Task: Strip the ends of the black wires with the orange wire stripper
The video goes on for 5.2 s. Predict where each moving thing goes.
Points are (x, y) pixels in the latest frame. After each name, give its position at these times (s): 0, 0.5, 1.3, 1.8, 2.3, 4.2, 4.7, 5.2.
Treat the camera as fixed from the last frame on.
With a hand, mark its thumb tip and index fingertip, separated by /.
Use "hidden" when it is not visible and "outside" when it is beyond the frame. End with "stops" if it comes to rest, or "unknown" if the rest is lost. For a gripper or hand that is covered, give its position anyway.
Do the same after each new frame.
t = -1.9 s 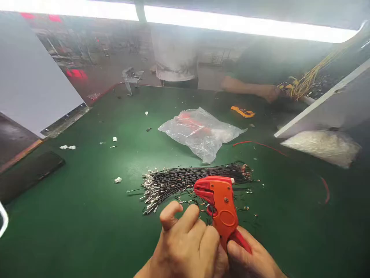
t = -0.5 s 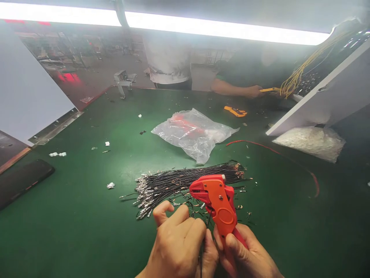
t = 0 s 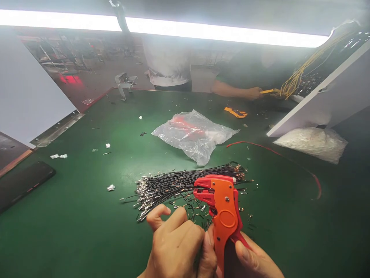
orange and red wire stripper: (225, 212) (233, 203) (233, 247) (231, 206) (200, 235) hidden hidden hidden
single black wire with metal terminal: (199, 255) (198, 249) (153, 213) (149, 208) (149, 208) (148, 204) (149, 205) (138, 205)
left hand: (196, 231)/(196, 255) (197, 224)/(201, 245) (163, 182)/(165, 194) (159, 178)/(160, 190) (158, 177)/(160, 190) (161, 177)/(159, 184) (162, 178)/(159, 184) (155, 176)/(155, 183)
right hand: (235, 246)/(214, 256) (240, 234)/(211, 224) outside (242, 275)/(216, 240) outside/(194, 268) unknown

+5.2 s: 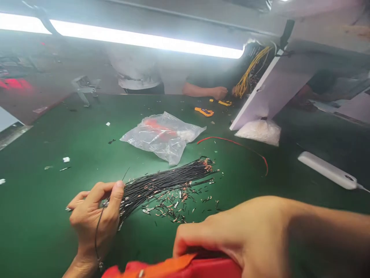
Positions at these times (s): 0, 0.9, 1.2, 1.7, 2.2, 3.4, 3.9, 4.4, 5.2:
orange and red wire stripper: hidden (187, 202) (201, 189) (192, 193) (192, 192) hidden hidden (185, 227) (195, 216)
single black wire with metal terminal: (99, 220) (119, 241) (148, 247) (148, 238) (140, 237) (79, 262) (58, 245) (71, 235) (81, 226)
left hand: (119, 185)/(121, 192) (136, 205)/(141, 218) (155, 216)/(161, 226) (154, 207)/(162, 215) (153, 210)/(159, 221) (117, 232)/(112, 263) (126, 220)/(111, 248) (139, 228)/(114, 250) (143, 213)/(141, 223)

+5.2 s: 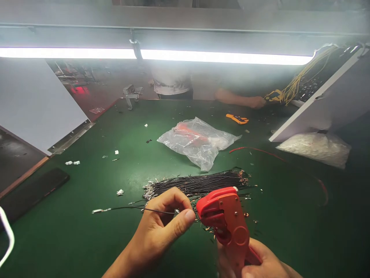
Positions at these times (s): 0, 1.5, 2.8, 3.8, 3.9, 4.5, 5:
orange and red wire stripper: (236, 229) (234, 227) (230, 228) (237, 210) (243, 199) (233, 199) (232, 199)
single black wire with metal terminal: (145, 209) (166, 202) (161, 199) (144, 218) (152, 221) (195, 237) hidden
left hand: (195, 212)/(189, 221) (194, 202)/(183, 224) (192, 201)/(180, 231) (185, 196)/(184, 220) (188, 202)/(189, 221) (208, 223)/(211, 234) (211, 232)/(215, 257)
right hand: outside/(229, 269) outside/(222, 266) outside/(224, 272) (252, 242)/(213, 235) (249, 229)/(218, 218) (233, 228)/(220, 212) (233, 229)/(221, 233)

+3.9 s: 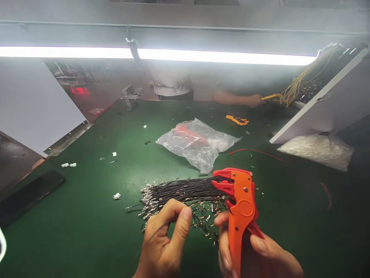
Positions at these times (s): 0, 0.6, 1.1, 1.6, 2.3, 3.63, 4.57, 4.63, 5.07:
orange and red wire stripper: (245, 205) (234, 205) (233, 205) (244, 196) (234, 204) (219, 223) (222, 225) stops
single black wire with metal terminal: (148, 230) (194, 247) hidden hidden (203, 256) (180, 215) hidden hidden hidden
left hand: (186, 208)/(188, 229) (207, 232)/(211, 243) (211, 241)/(215, 268) (222, 251)/outside (212, 241)/(218, 243) (172, 225)/(180, 227) (201, 238)/(206, 239) (201, 239)/(207, 238) (202, 245)/(205, 238)
right hand: (251, 239)/(218, 226) (234, 236)/(220, 220) (233, 237)/(222, 242) (230, 219)/(225, 217) (227, 235)/(219, 238) outside/(212, 242) outside/(209, 270) outside/(209, 267) outside/(210, 265)

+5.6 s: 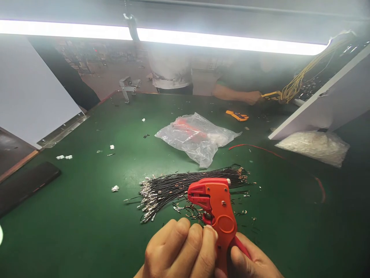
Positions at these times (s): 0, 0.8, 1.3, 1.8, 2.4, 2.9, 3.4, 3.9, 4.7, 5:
orange and red wire stripper: (223, 216) (223, 222) (219, 220) (222, 214) (252, 199) (246, 201) (250, 197) (232, 203) (228, 207) (234, 203)
single black wire with metal terminal: hidden hidden hidden hidden (188, 236) (191, 242) (167, 204) (174, 203) stops
left hand: (210, 244)/(211, 234) (209, 244)/(209, 234) (205, 238)/(206, 229) (203, 229)/(207, 231) (200, 217)/(210, 214) (204, 221)/(213, 211) (189, 191)/(190, 205) (196, 196)/(194, 207) (194, 203)/(200, 212) (195, 202)/(201, 209)
right hand: (231, 256)/(215, 274) (235, 259)/(213, 270) (236, 258)/(214, 264) (235, 243)/(217, 261) (255, 233)/(222, 211) (248, 235)/(218, 213) (253, 235)/(217, 204) (241, 245)/(208, 211) (237, 250)/(203, 215) (240, 245)/(208, 213)

